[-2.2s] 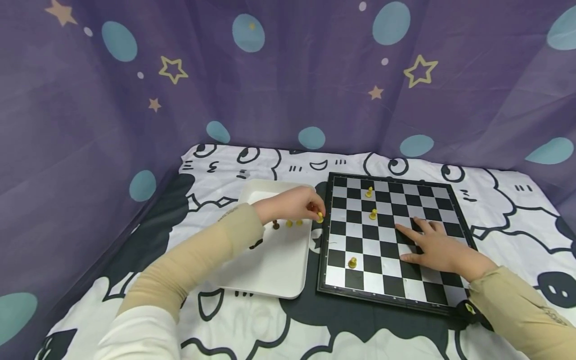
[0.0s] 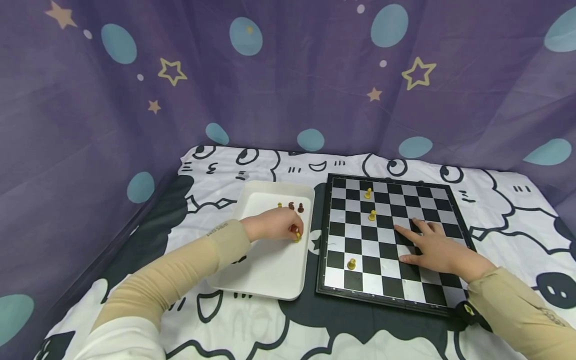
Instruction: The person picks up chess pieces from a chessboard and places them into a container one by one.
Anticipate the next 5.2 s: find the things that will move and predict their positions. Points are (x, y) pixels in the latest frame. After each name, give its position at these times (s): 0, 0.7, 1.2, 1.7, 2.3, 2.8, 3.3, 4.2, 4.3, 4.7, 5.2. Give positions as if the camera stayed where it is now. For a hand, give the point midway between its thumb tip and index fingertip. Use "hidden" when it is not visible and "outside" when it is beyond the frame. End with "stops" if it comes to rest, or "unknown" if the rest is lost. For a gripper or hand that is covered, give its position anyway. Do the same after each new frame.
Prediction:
yellow chess piece: (351, 264) (351, 264) (351, 264) (351, 264) (351, 264) (351, 264) (353, 264) (353, 262) (353, 262) (353, 260) (345, 247)
left hand: (293, 239) (290, 231) (299, 223) (320, 229) (345, 243) (351, 258) (349, 267) (347, 267) (347, 267) (349, 263) (342, 249)

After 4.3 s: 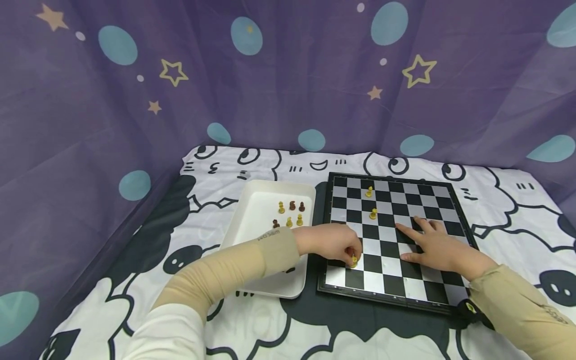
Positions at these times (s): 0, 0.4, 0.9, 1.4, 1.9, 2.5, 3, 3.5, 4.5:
yellow chess piece: (354, 261) (354, 259) (346, 246) (330, 231) (310, 223) (288, 226) (289, 235) stops
left hand: (348, 266) (350, 262) (342, 248) (325, 234) (305, 224) (284, 229) (284, 238) (281, 240) (280, 231)

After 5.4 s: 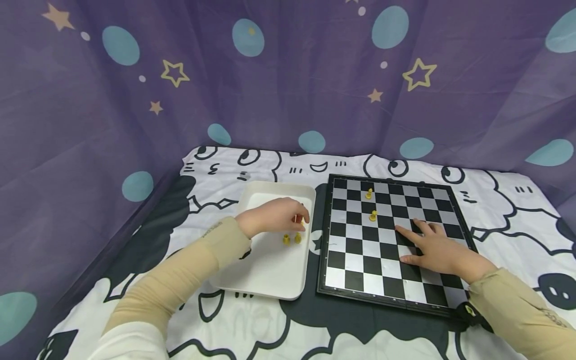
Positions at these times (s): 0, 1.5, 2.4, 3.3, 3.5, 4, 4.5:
left hand: (300, 227) (346, 217) (368, 214) stops

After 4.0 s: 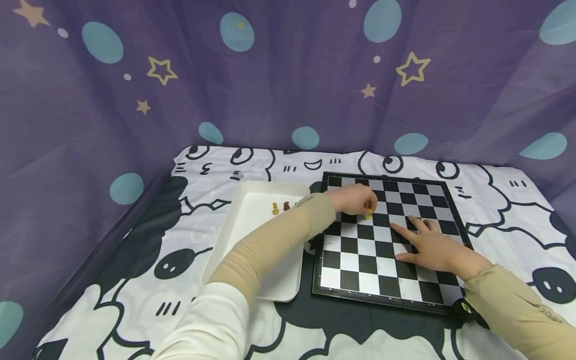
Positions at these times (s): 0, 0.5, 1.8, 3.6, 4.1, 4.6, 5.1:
yellow chess piece: (368, 214) (368, 214) (350, 211) (304, 217) (285, 225) (273, 233) (268, 239)
left hand: (364, 214) (364, 213) (347, 210) (300, 217) (282, 224) (268, 231) (262, 238)

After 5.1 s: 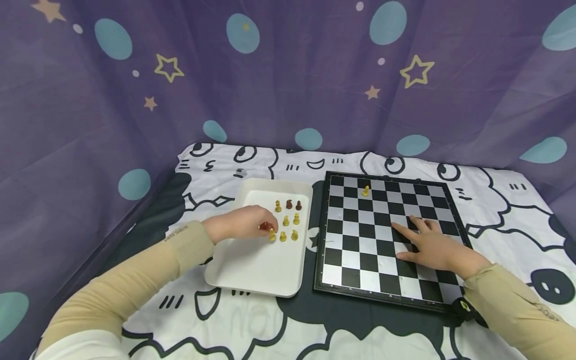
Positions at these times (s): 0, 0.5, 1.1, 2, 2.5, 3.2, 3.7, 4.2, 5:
left hand: (266, 235) (263, 239) (261, 239) (270, 228) (285, 226) (313, 217) (330, 205) (341, 194) (357, 188)

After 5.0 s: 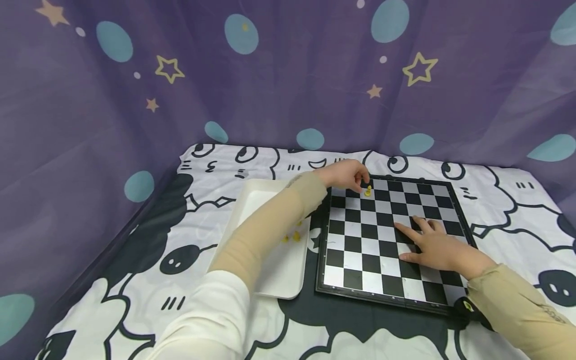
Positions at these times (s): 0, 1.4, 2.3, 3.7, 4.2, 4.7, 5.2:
yellow chess piece: (368, 191) (368, 192) (365, 191) (359, 185) (347, 192) (329, 210) (310, 224)
left hand: (359, 188) (364, 192) (361, 191) (357, 184) (343, 193) (325, 210) (305, 224)

